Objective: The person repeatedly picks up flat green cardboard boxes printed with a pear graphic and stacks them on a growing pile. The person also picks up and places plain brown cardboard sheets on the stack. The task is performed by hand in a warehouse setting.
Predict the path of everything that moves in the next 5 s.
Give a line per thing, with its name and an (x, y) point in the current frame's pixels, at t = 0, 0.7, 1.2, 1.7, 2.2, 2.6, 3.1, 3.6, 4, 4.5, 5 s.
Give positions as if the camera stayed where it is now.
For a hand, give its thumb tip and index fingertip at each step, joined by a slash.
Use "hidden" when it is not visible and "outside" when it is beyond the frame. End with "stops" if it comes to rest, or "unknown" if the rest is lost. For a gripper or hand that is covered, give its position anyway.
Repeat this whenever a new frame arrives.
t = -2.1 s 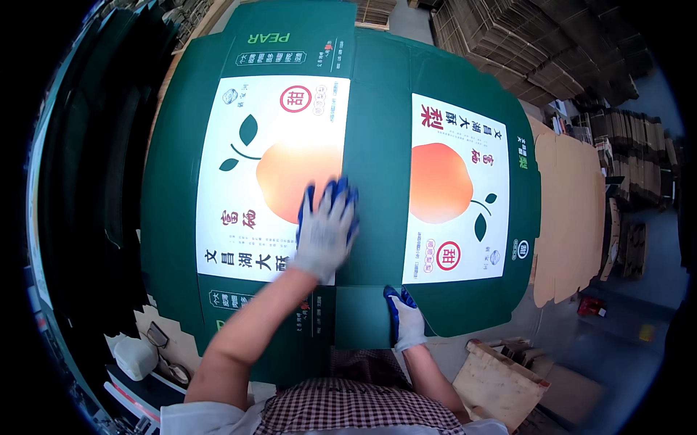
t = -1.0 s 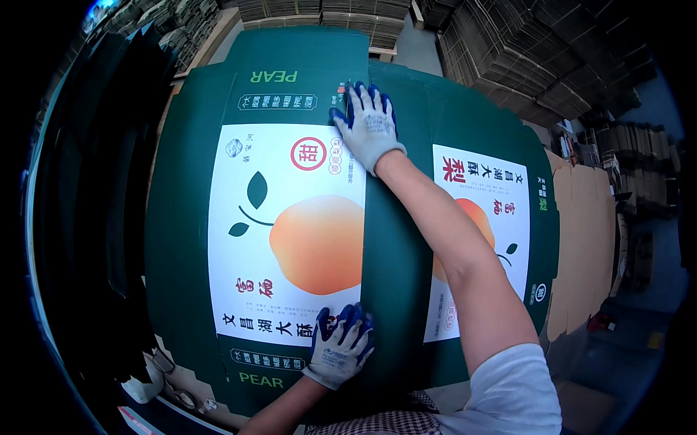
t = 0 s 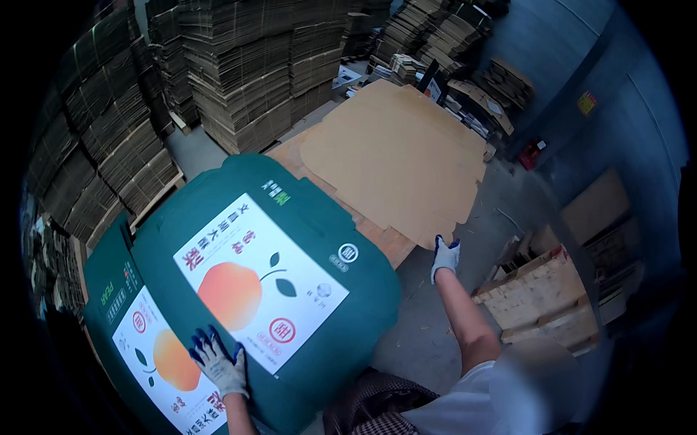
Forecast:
green pear-print box sheet with brown back: (394, 158) (405, 156) (426, 161) (229, 291) (240, 313) (221, 334) (235, 294) (253, 257) (245, 267) (236, 299) (244, 296)
green box sheet with PEAR lettering: hidden hidden hidden hidden hidden hidden hidden hidden hidden (164, 427) (168, 394)
left hand: (238, 352)/(205, 331) (330, 261)/(315, 226) (413, 258)/(411, 227) (227, 339)/(216, 316) (244, 417)/(234, 399) (255, 401)/(239, 383) (197, 425)/(176, 412) unknown
right hand: (433, 239)/(452, 240) (398, 218)/(393, 216) (313, 206)/(306, 188) (357, 328)/(337, 318) (384, 302)/(364, 289) (317, 398)/(303, 390) (300, 348)/(290, 339) (330, 317)/(313, 314) (322, 322)/(305, 324) (297, 350)/(280, 345) (301, 359)/(290, 356)

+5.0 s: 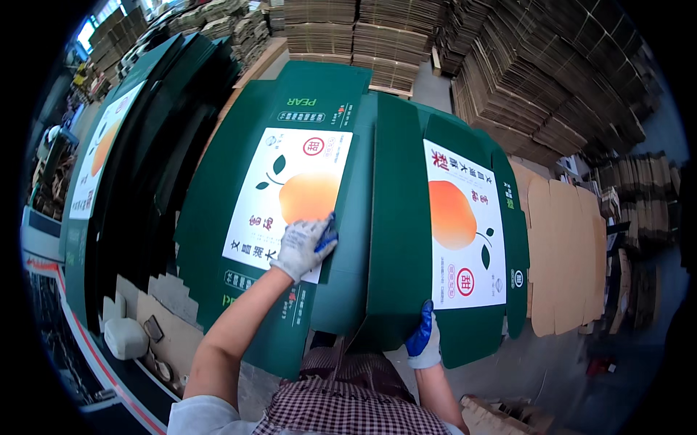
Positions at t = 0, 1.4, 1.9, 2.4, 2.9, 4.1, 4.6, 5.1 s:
green pear-print box sheet with brown back: (457, 223) (454, 224) (447, 218) (437, 215) (441, 215) stops
green box sheet with PEAR lettering: (289, 199) (302, 193) (301, 193) (294, 207) (296, 211) (293, 189) stops
left hand: (333, 242)/(328, 216) (361, 189)/(364, 163) (365, 187)/(368, 165) (371, 179)/(372, 160) (375, 175)/(374, 157) (347, 291)/(348, 268) (347, 308)/(346, 287) (338, 301)/(337, 278)
right hand: (425, 306)/(413, 294) (404, 352)/(404, 345) (403, 340)/(403, 333) (401, 328)/(398, 321) (404, 330)/(405, 325) (385, 378)/(390, 372) (327, 174)/(340, 143) (329, 147)/(344, 120)

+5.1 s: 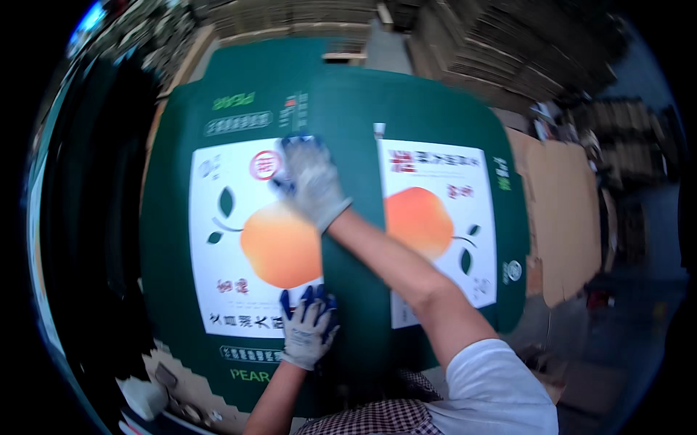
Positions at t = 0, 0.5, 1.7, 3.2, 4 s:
green pear-print box sheet with brown back: (561, 215) (560, 211) (549, 247) (432, 237) (458, 230)
left hand: (334, 331)/(327, 310) (324, 277)/(311, 237) (362, 276)/(349, 243) (359, 364)/(348, 333) (301, 360)/(271, 326)
right hand: (280, 168)/(290, 131) (526, 273)/(537, 278) (547, 310)/(541, 288) (508, 300)/(503, 283) (447, 322)/(449, 297)

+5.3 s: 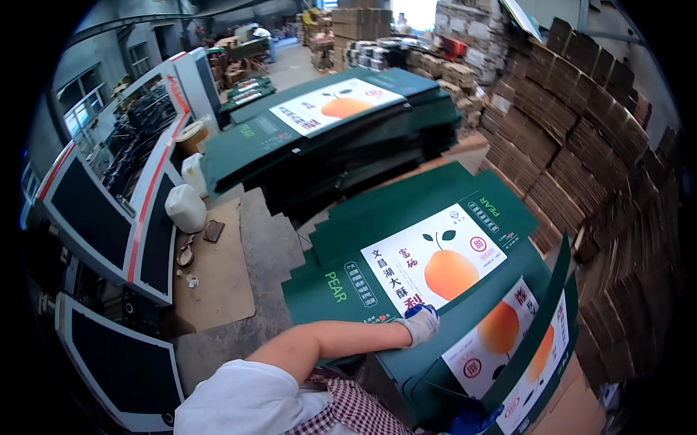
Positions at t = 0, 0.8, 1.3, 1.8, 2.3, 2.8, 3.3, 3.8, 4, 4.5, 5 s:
green pear-print box sheet with brown back: (536, 359) (515, 371) (511, 376) (510, 375) (511, 374) (514, 376) (517, 367) (517, 366) (516, 368) (514, 367) (509, 366)
green box sheet with PEAR lettering: (433, 261) (451, 269) (455, 267) (456, 266) (454, 268) (451, 271) (444, 273) (444, 275) (444, 275) (448, 270) (448, 270)
left hand: (421, 325)/(424, 315) (473, 303)/(479, 286) (488, 293)/(495, 278) (486, 298)/(497, 283) (484, 300)/(496, 285) (485, 301)/(495, 290) (492, 298)/(500, 287) (494, 299)/(501, 287) (494, 299)/(501, 287) (491, 299)/(501, 289) (477, 320)/(485, 301)
right hand: (492, 391)/(494, 379) (459, 395)/(458, 390) (438, 397)/(435, 397) (442, 394)/(431, 395) (446, 392)/(433, 393) (440, 395)/(431, 399) (436, 398)/(432, 396) (435, 393)/(435, 393) (432, 395)/(433, 395) (432, 388)/(435, 388) (427, 386)/(429, 385)

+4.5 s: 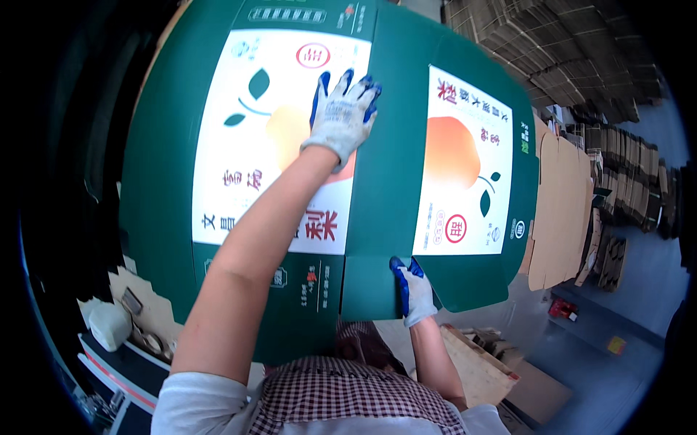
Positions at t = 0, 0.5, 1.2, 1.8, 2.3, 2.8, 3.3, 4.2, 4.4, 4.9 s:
green box sheet with PEAR lettering: hidden hidden hidden hidden hidden hidden hidden (193, 182) (268, 135) (223, 119)
left hand: (372, 111)/(375, 87) (374, 152)/(365, 118) (364, 228)/(357, 195) (356, 244)/(327, 188) unknown
right hand: (393, 261)/(395, 251) (385, 263)/(386, 253) (380, 258)/(381, 248) (360, 238)/(375, 196) (341, 48)/(359, 23) (317, 184)/(333, 140) (337, 242)/(359, 200) (285, 153)/(285, 140) (324, 135)/(324, 131) (504, 256)/(506, 265)

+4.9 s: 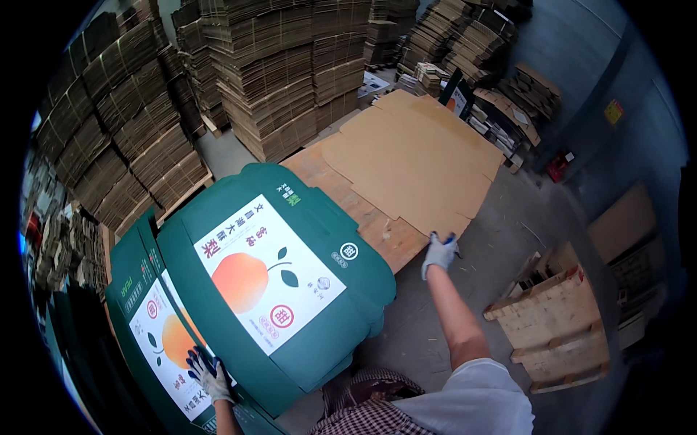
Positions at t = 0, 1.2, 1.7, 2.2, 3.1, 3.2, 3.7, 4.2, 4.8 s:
green pear-print box sheet with brown back: (416, 161) (414, 203) (435, 137) (212, 297) (226, 311) (242, 290) (243, 283) (251, 276) (259, 274)
left hand: (216, 365)/(193, 352) (210, 363)/(188, 349) (221, 353)/(198, 342) (189, 388)/(220, 372) (298, 407)/(286, 387) (279, 408)/(271, 385) (242, 348)/(214, 330) (188, 298)/(177, 286) (201, 299)/(186, 284)
right hand: (430, 236)/(444, 236) (456, 257)/(450, 256) (466, 210)/(468, 200) (379, 319)/(345, 311) (325, 339)/(311, 332) (319, 339)/(307, 330) (317, 345)/(309, 336) (317, 353)/(317, 344) (327, 369)/(327, 363)

